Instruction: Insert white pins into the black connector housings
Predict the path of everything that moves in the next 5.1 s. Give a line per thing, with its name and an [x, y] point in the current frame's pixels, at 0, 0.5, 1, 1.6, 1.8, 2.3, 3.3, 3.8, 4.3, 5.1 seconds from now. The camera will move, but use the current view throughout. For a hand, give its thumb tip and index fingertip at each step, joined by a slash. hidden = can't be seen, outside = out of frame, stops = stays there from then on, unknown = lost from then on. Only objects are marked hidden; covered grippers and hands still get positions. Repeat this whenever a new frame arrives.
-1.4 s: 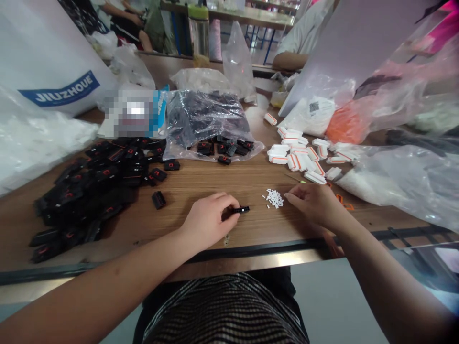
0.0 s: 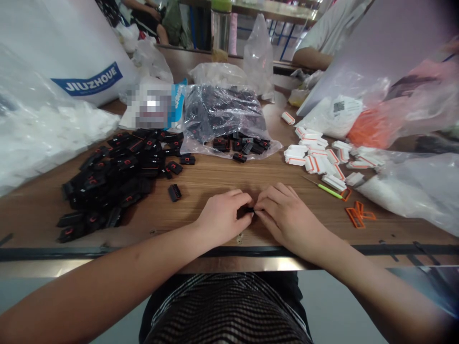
black connector housing: [240, 158] [240, 158] [241, 158] [246, 193] [249, 192] [249, 193] [246, 196] [245, 196] [247, 196] [249, 195]
left hand: [250, 215]/[251, 212] [248, 214]/[252, 212] [247, 218]/[251, 214] [242, 196]/[244, 192] [243, 197]/[243, 194] [244, 197]/[246, 192] [245, 200]/[247, 197] stops
right hand: [257, 210]/[257, 215] [261, 217]/[256, 216] [248, 164]/[245, 154] [254, 191]/[248, 185] [285, 183]/[284, 186] [291, 186]/[284, 189] [256, 193]/[256, 197] [255, 195]/[254, 198] [264, 194]/[257, 196] [291, 188]/[285, 192]

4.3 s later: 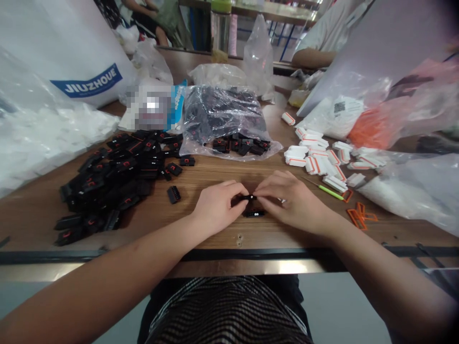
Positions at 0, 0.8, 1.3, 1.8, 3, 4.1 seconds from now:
right hand: [264, 196]/[257, 197] [292, 189]/[286, 193] [290, 192]/[288, 196] [287, 193]/[286, 197] [252, 195]/[253, 201] [296, 183]/[296, 186]

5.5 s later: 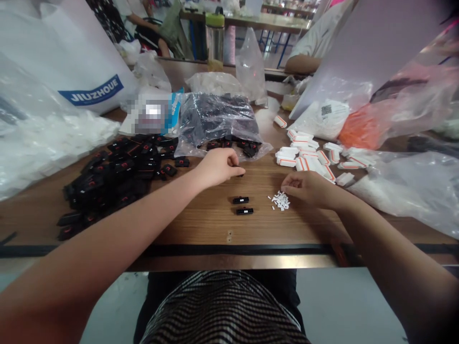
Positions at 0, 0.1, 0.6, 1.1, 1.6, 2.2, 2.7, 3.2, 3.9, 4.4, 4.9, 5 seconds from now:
black connector housing: [236, 168] [237, 175] [237, 183] [237, 185] [236, 186] [235, 186] [236, 186] [238, 186] [237, 186] [236, 186] stops
left hand: [243, 171]/[238, 167] [243, 175]/[240, 174] [236, 187]/[238, 183] [236, 189]/[237, 185] stops
right hand: [282, 189]/[283, 191] [279, 186]/[279, 188] [248, 181]/[248, 183] [245, 182]/[245, 184] [243, 184]/[244, 186] [242, 186]/[241, 187] [253, 183]/[247, 186] [280, 190]/[281, 194] [281, 189]/[280, 193] [246, 182]/[247, 185] [240, 186]/[240, 190] [239, 186]/[240, 190]

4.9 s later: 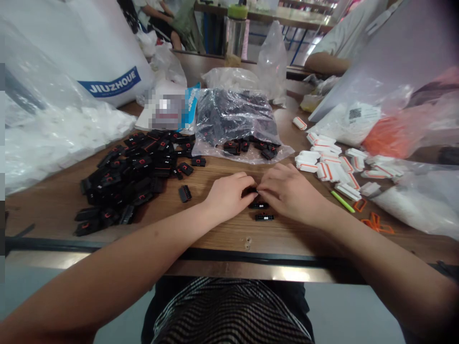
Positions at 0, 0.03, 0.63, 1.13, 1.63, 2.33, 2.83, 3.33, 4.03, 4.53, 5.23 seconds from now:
black connector housing: [268, 154] [268, 154] [267, 155] [263, 169] [249, 179] [251, 183] stops
left hand: [255, 194]/[254, 192] [255, 194]/[254, 191] [254, 198]/[255, 194] [248, 179]/[250, 174] [248, 184]/[252, 178] [248, 187]/[251, 181] [248, 187]/[252, 180] [249, 187]/[253, 181] [248, 187]/[253, 181] [248, 187]/[253, 182] [248, 189]/[250, 184]
right hand: [261, 190]/[260, 194] [261, 191]/[259, 195] [269, 155]/[270, 159] [259, 173]/[257, 167] [273, 179]/[266, 178] [302, 195]/[300, 197] [301, 193]/[298, 195] [305, 190]/[305, 194] [308, 191]/[302, 190] [310, 191]/[309, 193] [258, 182]/[258, 184]

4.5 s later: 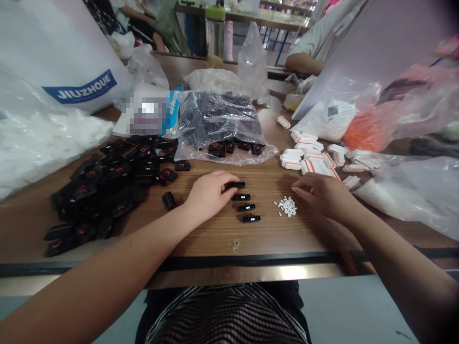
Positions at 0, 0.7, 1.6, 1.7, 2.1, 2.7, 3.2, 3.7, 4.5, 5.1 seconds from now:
right hand: [295, 189]/[294, 190] [243, 183]/[243, 185] [243, 187]/[240, 190] [245, 187]/[240, 189] [285, 192]/[284, 194] [282, 191]/[282, 196] [241, 184]/[242, 186] [241, 185]/[241, 187] [242, 190]/[240, 193] [327, 197]/[329, 199]

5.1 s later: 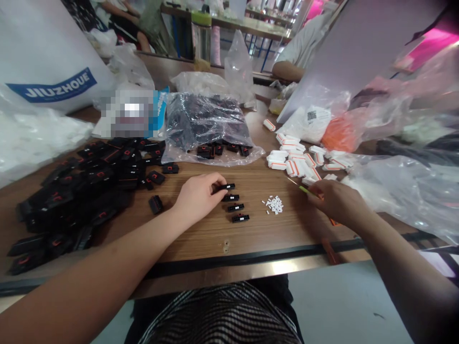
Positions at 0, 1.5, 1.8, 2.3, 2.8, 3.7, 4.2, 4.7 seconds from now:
green-handled pick tool: [307, 191] [258, 171] [256, 170] [254, 171] [252, 174] [258, 173] [250, 183] [264, 180]
right hand: [310, 195]/[311, 196] [248, 160]/[255, 174] [248, 157]/[250, 174] [248, 158]/[250, 175] [246, 160]/[249, 178] [253, 159]/[254, 178] [241, 172]/[246, 189] [257, 165]/[258, 185]

